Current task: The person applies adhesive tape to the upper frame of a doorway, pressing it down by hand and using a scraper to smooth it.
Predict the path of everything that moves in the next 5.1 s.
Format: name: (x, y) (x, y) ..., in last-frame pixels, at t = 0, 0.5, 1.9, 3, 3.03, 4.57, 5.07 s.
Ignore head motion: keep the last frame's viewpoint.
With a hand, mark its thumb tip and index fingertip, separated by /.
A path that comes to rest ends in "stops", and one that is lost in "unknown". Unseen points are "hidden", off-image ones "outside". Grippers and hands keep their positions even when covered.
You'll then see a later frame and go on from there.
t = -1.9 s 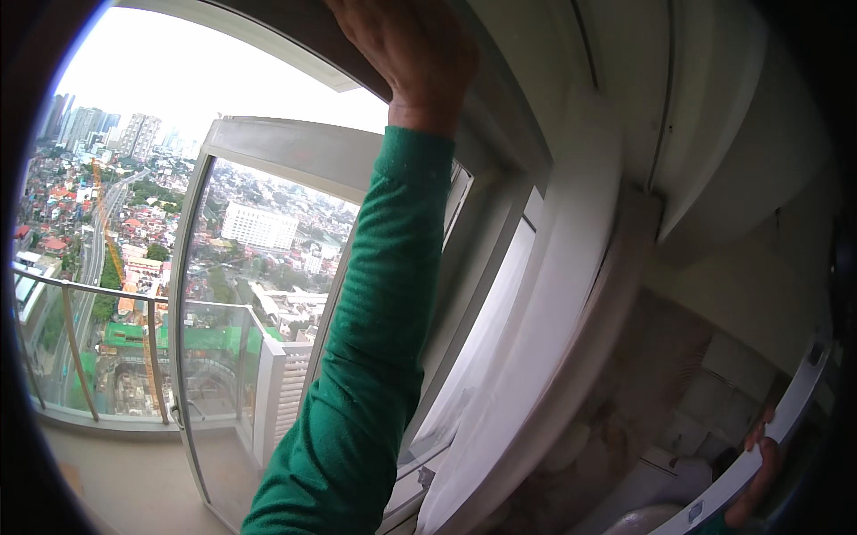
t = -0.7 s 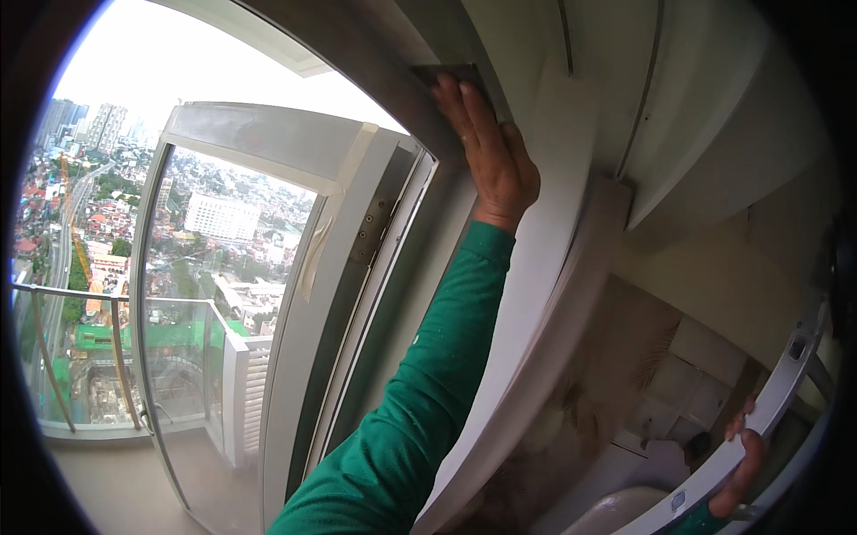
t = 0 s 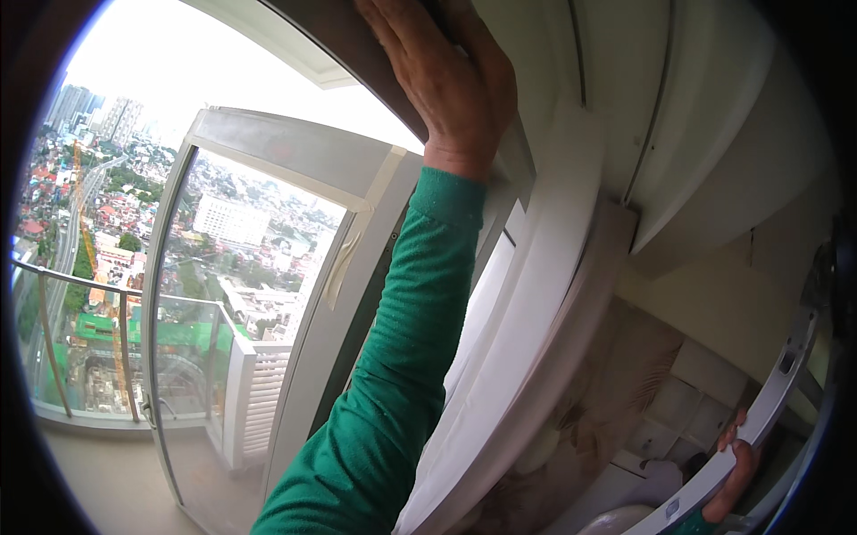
dark gray folded sandpaper sheet: (443, 19) hidden (462, 43) hidden hidden outside hidden
left hand: (446, 5)/outside outside (456, 32)/outside (483, 36)/outside (503, 80)/(447, 33) outside unknown

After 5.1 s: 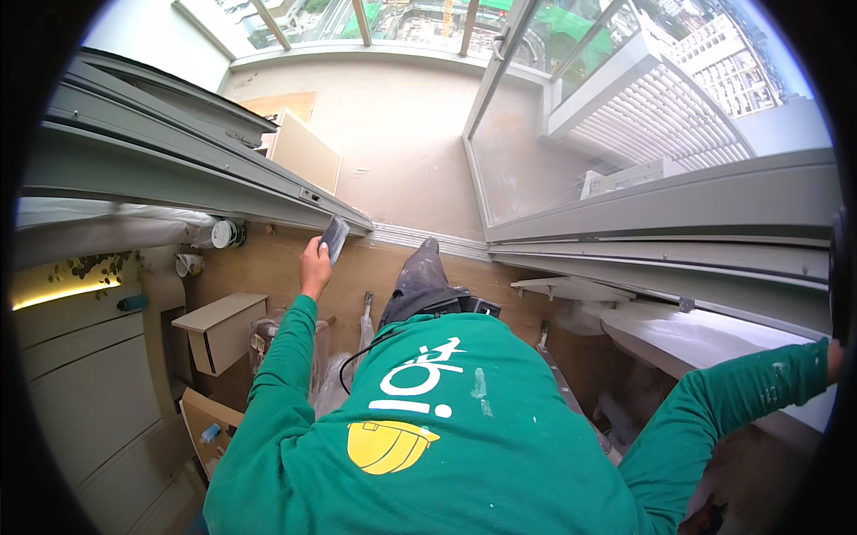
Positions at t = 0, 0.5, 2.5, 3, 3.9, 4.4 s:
dark gray folded sandpaper sheet: (335, 238) (375, 192) hidden hidden hidden (530, 135)
left hand: (325, 243)/(324, 237) (369, 191)/(368, 190) (545, 8)/outside outside (538, 48)/(545, 49) (533, 123)/(541, 128)

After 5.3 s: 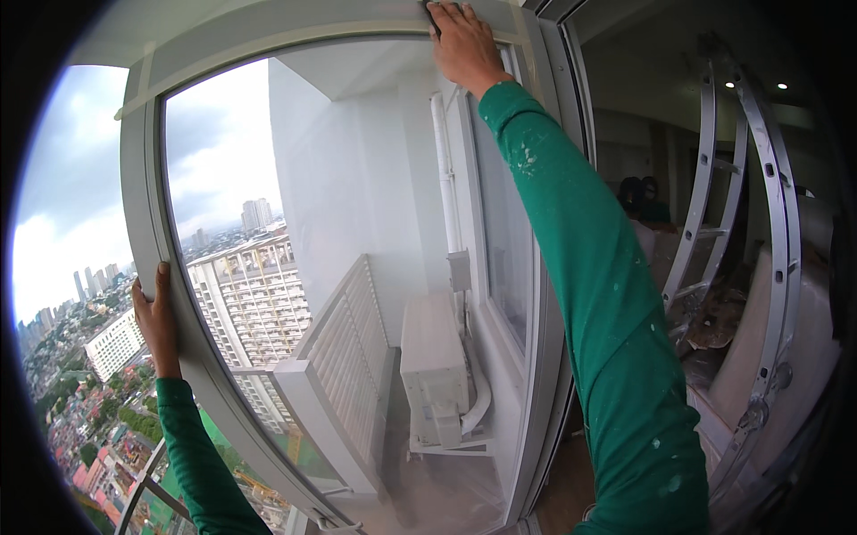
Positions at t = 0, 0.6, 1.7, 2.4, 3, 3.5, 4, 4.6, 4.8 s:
dark gray folded sandpaper sheet: (433, 13) (404, 11) (381, 17) (405, 16) (435, 15) hidden hidden hidden (324, 29)
right hand: (429, 26)/(436, 2) (396, 14)/outside (391, 14)/outside (411, 24)/(419, 1) (425, 21)/(432, 1) (423, 19)/outside (408, 18)/outside (420, 10)/outside (346, 27)/(350, 1)

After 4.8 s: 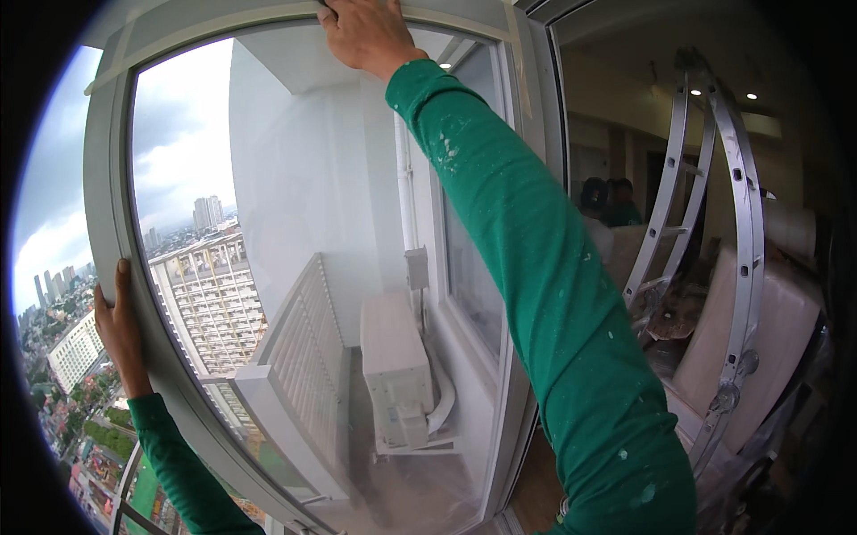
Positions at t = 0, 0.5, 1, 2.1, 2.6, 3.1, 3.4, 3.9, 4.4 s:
dark gray folded sandpaper sheet: (324, 4) hidden hidden (322, 13) (275, 7) outside outside hidden hidden
right hand: (349, 4)/outside (427, 9)/outside (423, 12)/outside (330, 5)/outside outside outside outside outside outside

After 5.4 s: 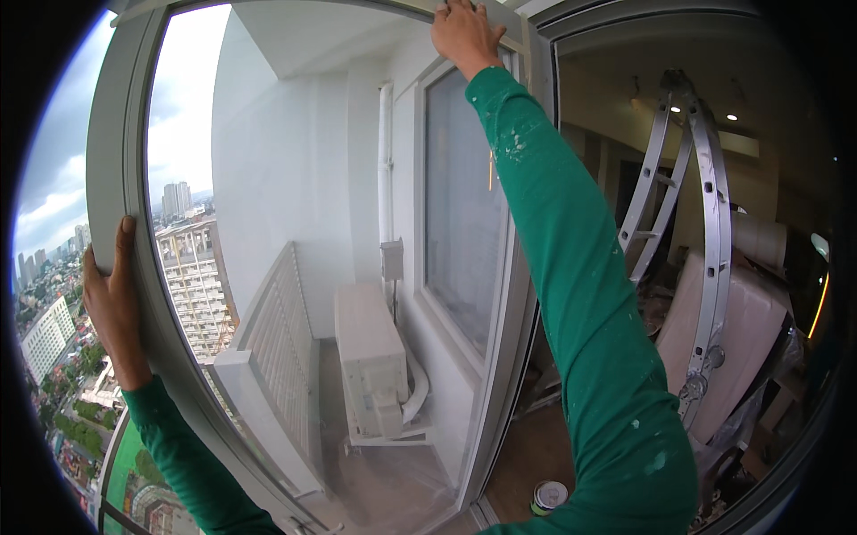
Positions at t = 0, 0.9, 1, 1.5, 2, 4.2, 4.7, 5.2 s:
dark gray folded sandpaper sheet: (447, 5) hidden hidden hidden hidden (520, 145) (531, 303) (495, 528)
left hand: (124, 228)/(91, 245) (118, 228)/(87, 249) (119, 227)/(90, 248) (118, 228)/(97, 246) (116, 229)/(90, 248) (514, 52)/(500, 6) (509, 314)/(510, 305) (485, 530)/(476, 530)
right hand: (441, 9)/outside (448, 3)/outside (445, 1)/outside (448, 1)/outside (453, 3)/outside (497, 169)/(514, 142) (540, 312)/(538, 304) (501, 523)/(495, 522)

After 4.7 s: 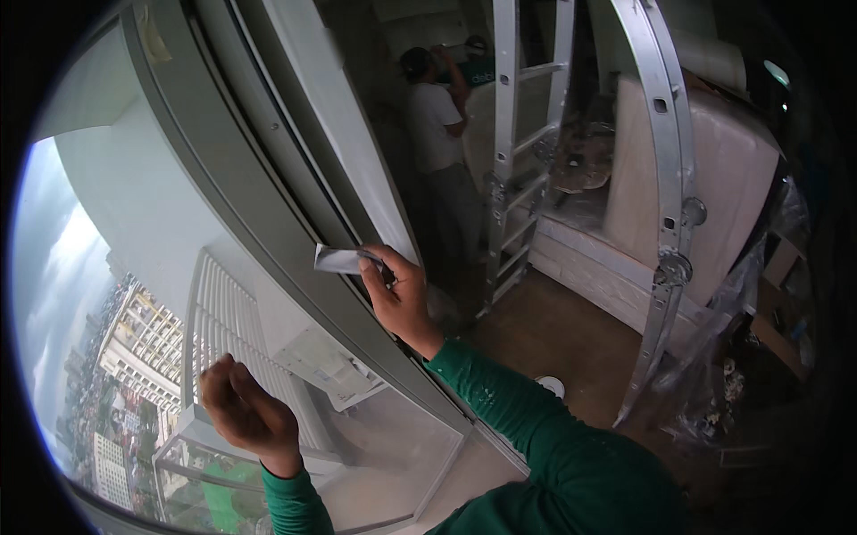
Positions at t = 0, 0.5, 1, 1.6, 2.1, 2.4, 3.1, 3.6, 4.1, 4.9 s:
dark gray folded sandpaper sheet: (347, 261) (466, 488) (420, 462) (350, 270) (353, 283) (349, 294) (359, 300) (136, 53) hidden hidden
left hand: (255, 353)/(244, 344) (456, 493)/(449, 492) (405, 473)/(394, 479) (343, 288)/(336, 280) (346, 307)/(341, 298) (338, 313)/(327, 308) (347, 321)/(339, 314) unknown
right hand: (365, 268)/(361, 255) (469, 483)/(466, 479) (557, 481)/(559, 481) (581, 456)/(579, 454) (590, 434)/(588, 433) (571, 428)/(570, 431) (551, 275)/(549, 265) (504, 81)/(520, 71) (503, 85)/(514, 75) (501, 88)/(512, 75)

